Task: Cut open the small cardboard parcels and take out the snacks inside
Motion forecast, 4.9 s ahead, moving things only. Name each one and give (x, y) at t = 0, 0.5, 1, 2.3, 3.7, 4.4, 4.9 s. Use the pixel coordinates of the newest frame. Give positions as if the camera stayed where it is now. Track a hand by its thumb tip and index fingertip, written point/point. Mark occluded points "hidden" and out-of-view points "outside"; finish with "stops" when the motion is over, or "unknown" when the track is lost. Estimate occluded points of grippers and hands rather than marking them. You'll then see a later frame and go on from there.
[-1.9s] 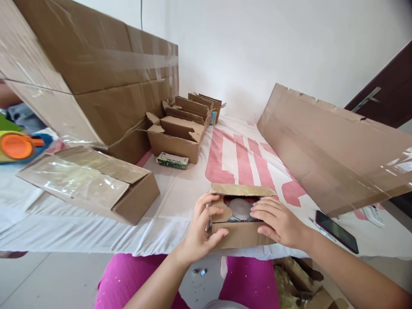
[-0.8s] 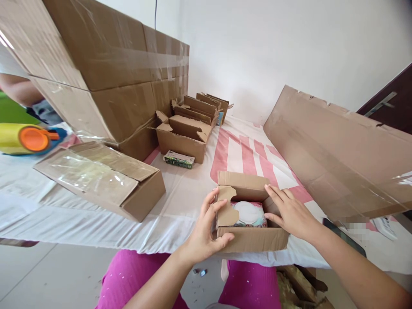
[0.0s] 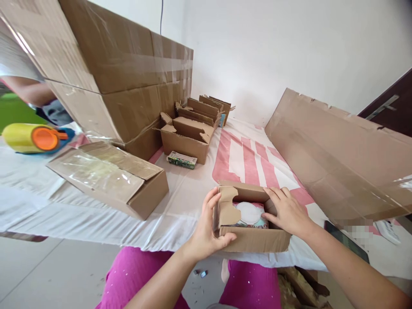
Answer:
small brown cardboard box with notched flaps: (253, 220) (251, 220) (251, 218) (230, 205) (189, 165) (177, 163) (177, 163)
pink and teal wet wipes pack: (250, 215) (249, 218) (247, 216) hidden (248, 230) (249, 228) (254, 224)
left hand: (236, 238)/(221, 194) (211, 244)/(211, 186) (228, 240)/(218, 189) (194, 213)/(197, 202) (205, 203)/(205, 198) (212, 207)/(208, 189) (236, 221)/(231, 202)
right hand: (264, 210)/(262, 189) (262, 223)/(253, 205) (256, 224)/(250, 210) (271, 236)/(274, 199) (207, 182)/(207, 180) (234, 201)/(233, 189) (268, 245)/(276, 226)

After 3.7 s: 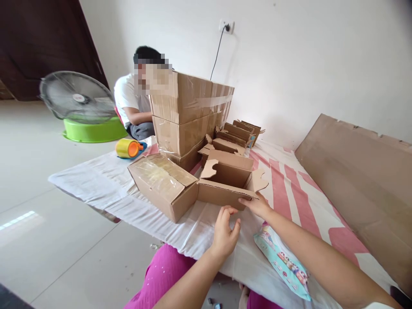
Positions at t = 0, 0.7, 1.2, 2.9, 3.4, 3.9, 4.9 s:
small brown cardboard box with notched flaps: (225, 180) (216, 178) (216, 178) (220, 172) (227, 164) stops
pink and teal wet wipes pack: (281, 259) (283, 258) (287, 257) (261, 227) (268, 229) (252, 222) (212, 185)
left hand: (237, 219)/(237, 214) (241, 226)/(239, 206) (266, 247)/(260, 225) (224, 192)/(207, 181) (258, 232)/(256, 211) (233, 224)/(245, 213) (220, 195)/(228, 187)
right hand: (238, 199)/(238, 197) (265, 224)/(263, 211) (303, 290)/(313, 268) (269, 235)/(274, 225) (271, 236)/(274, 225) (267, 249)/(264, 232) (265, 246)/(261, 239)

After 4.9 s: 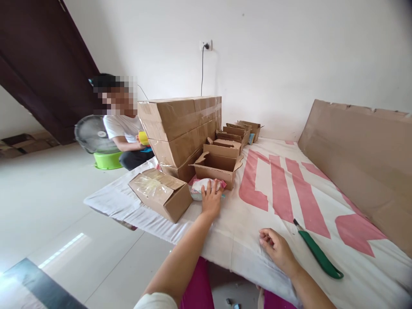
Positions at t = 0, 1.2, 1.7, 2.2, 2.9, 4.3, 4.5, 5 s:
small cardboard parcel with glossy tape: (160, 194) (230, 232) (269, 241) (267, 239) (258, 240) stops
green utility knife: (319, 252) (319, 252) (319, 252) (293, 241) (249, 222) (269, 229) (249, 225) (257, 230)
left hand: (216, 196)/(224, 188) (202, 227)/(192, 209) (242, 250)/(238, 230) stops
right hand: (261, 240)/(259, 234) (269, 230)/(263, 228) unknown

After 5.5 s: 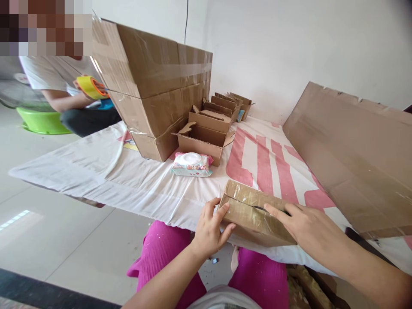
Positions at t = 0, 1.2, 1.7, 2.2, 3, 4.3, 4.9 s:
small cardboard parcel with glossy tape: (256, 215) (257, 213) (258, 210) (258, 210) (259, 207) stops
green utility knife: (268, 211) (294, 212) (301, 209) (292, 243) stops
left hand: (232, 222)/(229, 205) (231, 221)/(229, 204) (231, 222)/(230, 204) (227, 223)/(223, 206) (215, 212)/(218, 199) (219, 205)/(220, 194) (220, 205)/(220, 197)
right hand: (301, 220)/(267, 205) (322, 222)/(290, 207) (303, 212)/(296, 200) unknown

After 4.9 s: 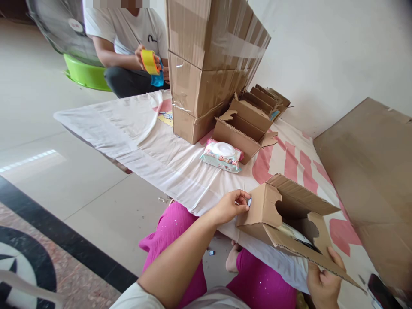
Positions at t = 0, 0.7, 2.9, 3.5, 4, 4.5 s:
tiny blue and white sticker: (249, 203) (249, 200) (244, 206) (256, 240) (260, 243) (279, 268)
left hand: (249, 209)/(250, 200) (248, 202)/(248, 198) (246, 204)/(237, 201) (255, 240)/(246, 229) (258, 241)/(247, 230) (264, 260)/(261, 262)
right hand: (310, 257)/(319, 248) (308, 257)/(324, 247) outside/(303, 304) (251, 252)/(251, 245) (253, 242)/(254, 249) (266, 266)/(270, 264)

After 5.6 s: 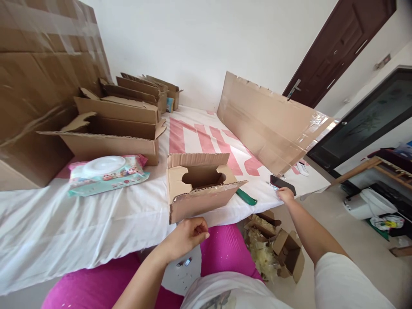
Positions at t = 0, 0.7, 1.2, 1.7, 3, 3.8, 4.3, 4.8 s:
small cardboard parcel with glossy tape: (201, 185) (201, 185) (203, 186) (203, 184) (208, 204) (209, 207) (210, 214) (211, 210)
flat pale yellow snack packet: hidden (205, 190) (205, 190) (205, 190) (205, 190) (205, 190) (197, 211) (197, 203)
left hand: (209, 235)/(206, 238) (178, 245)/(189, 246) (193, 188)/(192, 185) (194, 204)/(190, 174) (184, 190)/(182, 171) (170, 189)/(178, 179) (169, 196)/(181, 183) (169, 193)/(181, 181)

